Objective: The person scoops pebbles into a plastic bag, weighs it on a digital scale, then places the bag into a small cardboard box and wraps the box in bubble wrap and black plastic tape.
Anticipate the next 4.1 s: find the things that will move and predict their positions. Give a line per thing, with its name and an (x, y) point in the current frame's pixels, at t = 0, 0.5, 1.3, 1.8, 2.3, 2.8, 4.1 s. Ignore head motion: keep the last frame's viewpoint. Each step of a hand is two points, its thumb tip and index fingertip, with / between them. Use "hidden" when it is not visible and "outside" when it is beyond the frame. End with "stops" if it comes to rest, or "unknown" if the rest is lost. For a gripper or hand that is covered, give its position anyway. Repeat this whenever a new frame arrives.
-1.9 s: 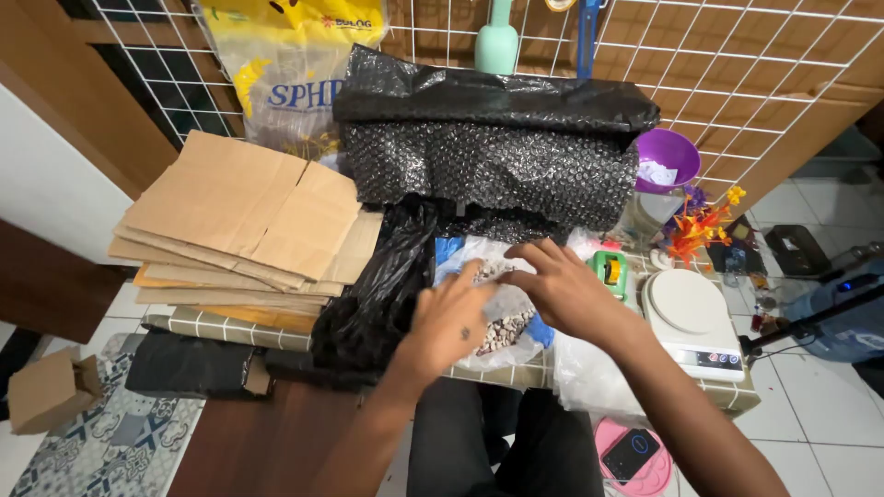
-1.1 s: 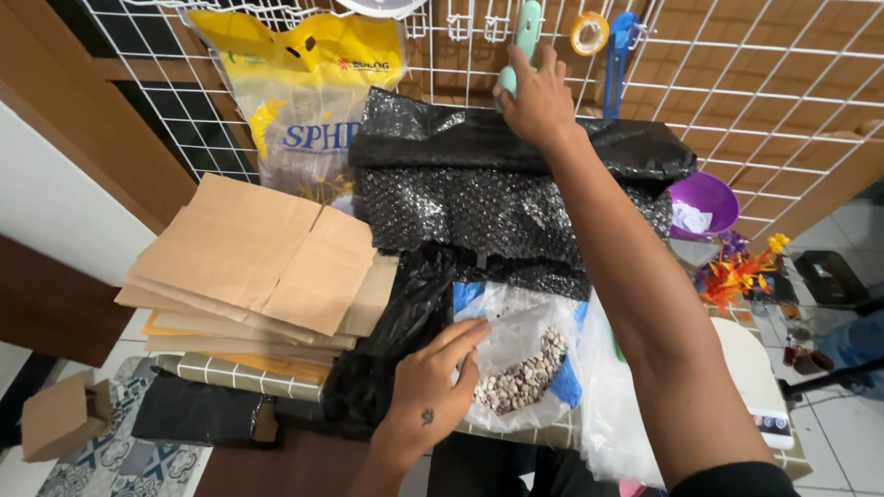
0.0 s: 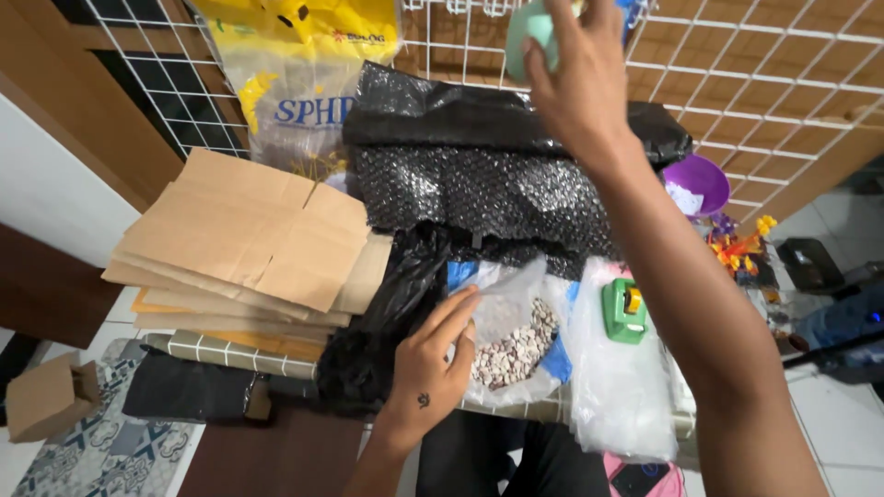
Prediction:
mint green plastic scoop: (533, 30) (621, 311) (580, 358) (570, 342) (587, 337) (624, 317) (557, 344)
left hand: (469, 330)/(480, 295) (475, 341)/(490, 304) (480, 328)/(497, 296) (460, 307)/(485, 279) (469, 301)/(491, 269) (489, 311)/(510, 278) (487, 306)/(501, 265)
right hand: (531, 42)/outside (632, 300)/(668, 294) (594, 365)/(602, 356) (595, 351)/(596, 345) (627, 352)/(612, 348) (678, 333)/(657, 324) (573, 348)/(575, 341)

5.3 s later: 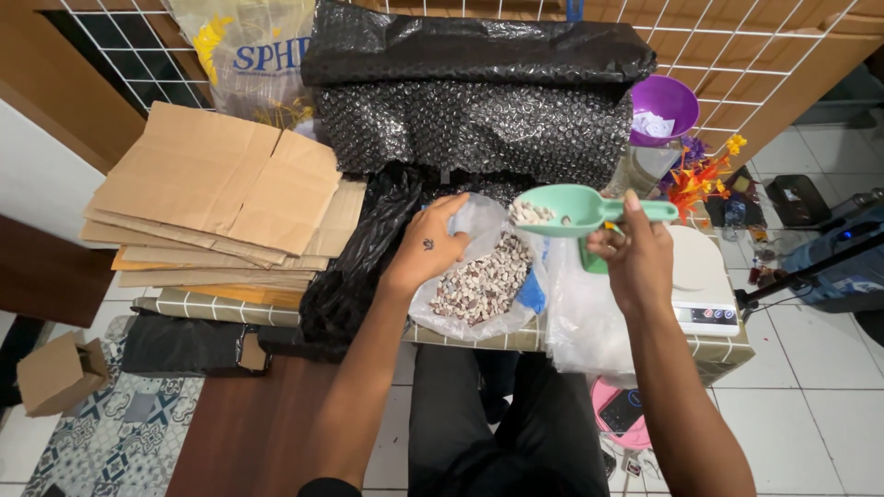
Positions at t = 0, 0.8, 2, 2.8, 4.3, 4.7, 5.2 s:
mint green plastic scoop: (580, 211) (549, 262) (531, 200) (539, 257) (528, 258) (549, 256) (566, 194)
left hand: (461, 240)/(468, 198) (460, 237)/(469, 200) (459, 234)/(470, 201) (450, 231)/(451, 194) (455, 235)/(463, 201) stops
right hand: (632, 197)/(618, 206) (557, 253)/(572, 255) (549, 195)/(565, 176) (557, 244)/(558, 253) (538, 253)/(554, 253) (582, 240)/(580, 249) (607, 173)/(606, 180)

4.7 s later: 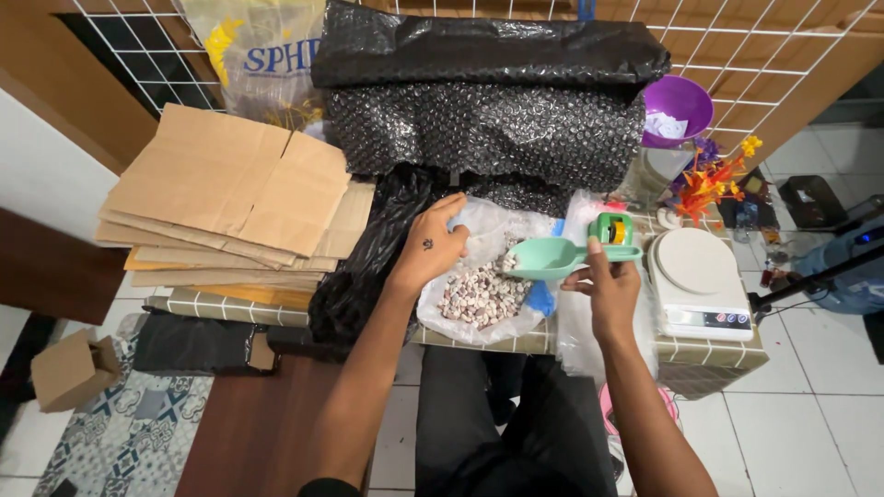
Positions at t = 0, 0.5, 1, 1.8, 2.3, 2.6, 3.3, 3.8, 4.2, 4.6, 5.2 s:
mint green plastic scoop: (561, 258) (579, 197) (574, 212) (564, 257) (575, 196) (539, 190) (542, 254) (588, 218) (532, 196) (531, 257) (576, 234)
right hand: (594, 242)/(592, 252) (621, 175)/(620, 183) (587, 201)/(610, 191) (599, 242)/(595, 248) (621, 174)/(617, 177) (549, 187)/(564, 167) (554, 243)/(566, 248) (632, 194)/(628, 202) (541, 193)/(553, 170) (543, 248)/(558, 250) (619, 211)/(614, 225)

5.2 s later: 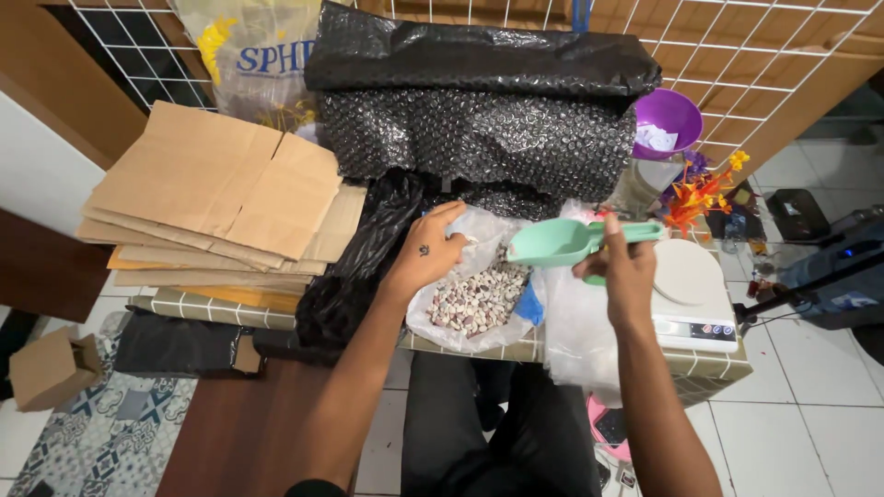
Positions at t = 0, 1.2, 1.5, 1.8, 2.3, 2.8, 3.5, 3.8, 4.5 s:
mint green plastic scoop: (569, 242) (530, 255) (538, 262) stops
small clear plastic bag: (478, 239) (520, 216) (561, 223) (665, 236) (741, 274) (761, 286) (760, 267) (758, 258) (746, 267)
left hand: (461, 243)/(468, 210) (486, 219)/(509, 172) (521, 223)/(550, 179) (612, 237)/(655, 187) (693, 272)/(736, 232) (726, 278)/(771, 257) (738, 253)/(745, 245) (739, 246)/(745, 239) (740, 254)/(732, 250)
right hand: (613, 220)/(607, 233) (554, 227)/(599, 207) (609, 265)/(617, 257) (722, 335)/(715, 321) (721, 352)/(714, 333) (766, 295)/(786, 250) (803, 272)/(776, 271) (787, 257)/(764, 251) (759, 254)/(750, 250)

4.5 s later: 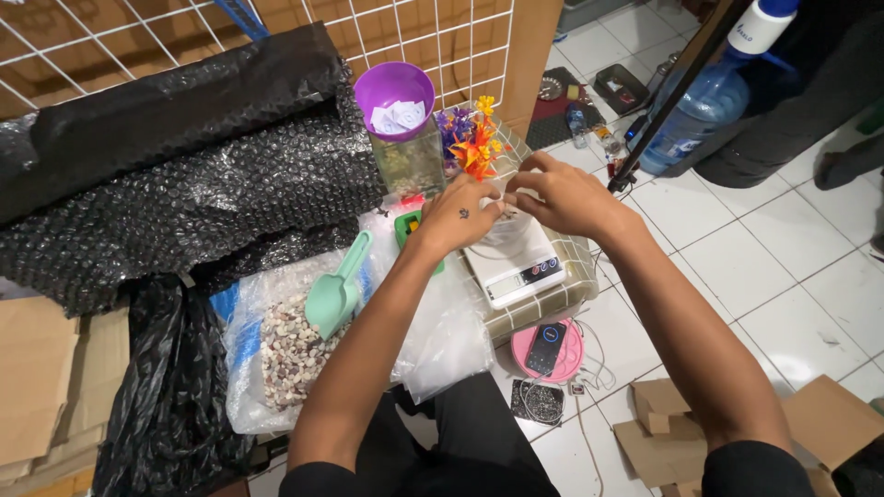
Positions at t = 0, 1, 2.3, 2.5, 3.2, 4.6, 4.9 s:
mint green plastic scoop: (336, 291) (336, 291) (307, 291) (285, 332) (86, 158) (118, 67) (118, 67)
small clear plastic bag: (507, 217) (483, 220) (508, 201) stops
small folding cardboard box: (30, 376) (30, 376) (30, 376) (30, 376) (30, 376) outside outside
left hand: (499, 205)/(500, 199) (357, 255)/(361, 224) (298, 421)/(261, 372) (270, 382)/(223, 331) (158, 334)/(9, 318) outside outside
right hand: (513, 199)/(509, 195) (442, 207)/(446, 199) (332, 313)/(319, 278) (293, 345)/(271, 326) (34, 216)/(29, 121) outside outside

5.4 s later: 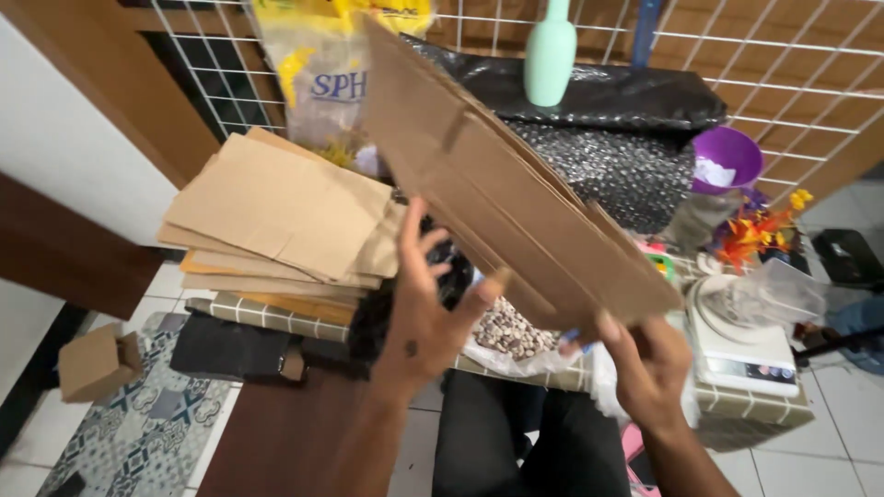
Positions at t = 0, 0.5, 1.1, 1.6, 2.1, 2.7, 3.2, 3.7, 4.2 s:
small folding cardboard box: (511, 200) (611, 307) (621, 311) (632, 309) (621, 297) (604, 307) (595, 312) (582, 307) (578, 314)
left hand: (488, 284)/(417, 200) (637, 323)/(578, 237) (620, 311)/(607, 261) (611, 314)/(613, 275) (557, 252)/(568, 211) (573, 264)/(573, 257) (606, 256)/(598, 235) (588, 221)/(590, 211) (583, 264)/(594, 245)
right hand: (606, 322)/(623, 356) (589, 459)/(602, 402) (625, 347)/(653, 302) (660, 333)/(641, 294) (685, 346)/(685, 311) (664, 335)/(666, 277) (646, 364)/(652, 286) (618, 366)/(610, 307) (595, 359)/(586, 302)

